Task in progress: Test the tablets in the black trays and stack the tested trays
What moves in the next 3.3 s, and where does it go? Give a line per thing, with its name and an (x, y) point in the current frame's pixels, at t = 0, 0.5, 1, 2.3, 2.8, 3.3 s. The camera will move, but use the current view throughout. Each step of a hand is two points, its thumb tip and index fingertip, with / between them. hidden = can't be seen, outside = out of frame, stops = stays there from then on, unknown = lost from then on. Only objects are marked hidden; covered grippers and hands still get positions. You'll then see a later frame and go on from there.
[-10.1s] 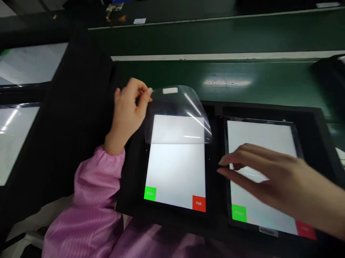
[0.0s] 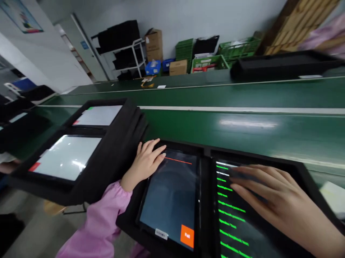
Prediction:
black foam tray with two tablets: (208, 208) (208, 208) (208, 208) (208, 208) (208, 208) (208, 149)
left hand: (162, 154)/(165, 147) (157, 155)/(164, 154) (162, 155)/(166, 151) (159, 160)/(165, 156) (130, 167)/(132, 152) (146, 156)/(139, 146)
right hand: (236, 187)/(229, 182) (238, 178)/(225, 169) (234, 180)/(224, 170) (317, 205)/(287, 193) outside (329, 205)/(321, 189)

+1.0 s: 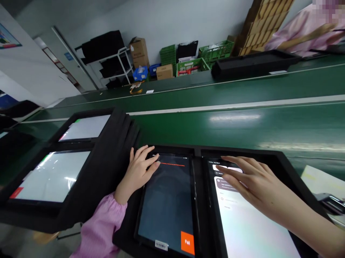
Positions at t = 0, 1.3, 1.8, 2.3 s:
black foam tray with two tablets: (204, 206) (204, 206) (204, 206) (198, 150)
left hand: (155, 162)/(159, 157) (153, 166)/(159, 162) (124, 178)/(125, 161) (140, 164)/(132, 154)
right hand: (224, 178)/(215, 169) (299, 193)/(273, 184) outside/(329, 225) (309, 190)/(302, 176)

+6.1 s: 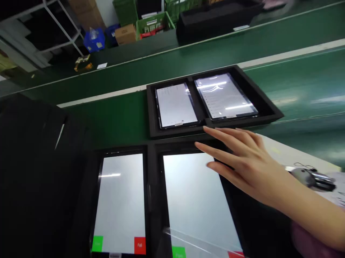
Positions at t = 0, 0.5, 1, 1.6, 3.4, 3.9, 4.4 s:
clear protective screen film: hidden (185, 214) (192, 156) (194, 157) (160, 212) stops
clear protective screen film: hidden hidden hidden hidden (88, 217) (113, 174) (120, 138)

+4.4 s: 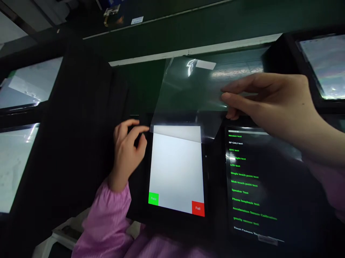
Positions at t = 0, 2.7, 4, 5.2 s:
clear protective screen film: (189, 102) (149, 204) (177, 178) (177, 178)
left hand: (141, 137)/(150, 133) (148, 197)/(161, 199) (153, 198)/(152, 167) (201, 131)/(192, 126)
right hand: (219, 96)/(224, 95) (217, 246)/(190, 220) (290, 183)/(269, 157) unknown

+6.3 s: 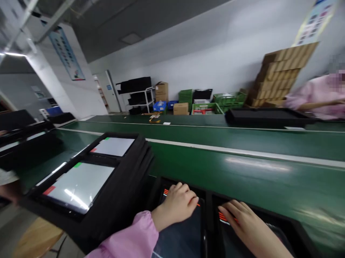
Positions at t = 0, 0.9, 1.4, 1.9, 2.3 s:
left hand: (196, 197)/(195, 199) outside/(144, 245) (169, 208)/(171, 198) (172, 201)/(173, 201) (172, 203)/(174, 201)
right hand: (223, 207)/(219, 213) outside outside (231, 233)/(231, 232) (230, 233)/(227, 226)

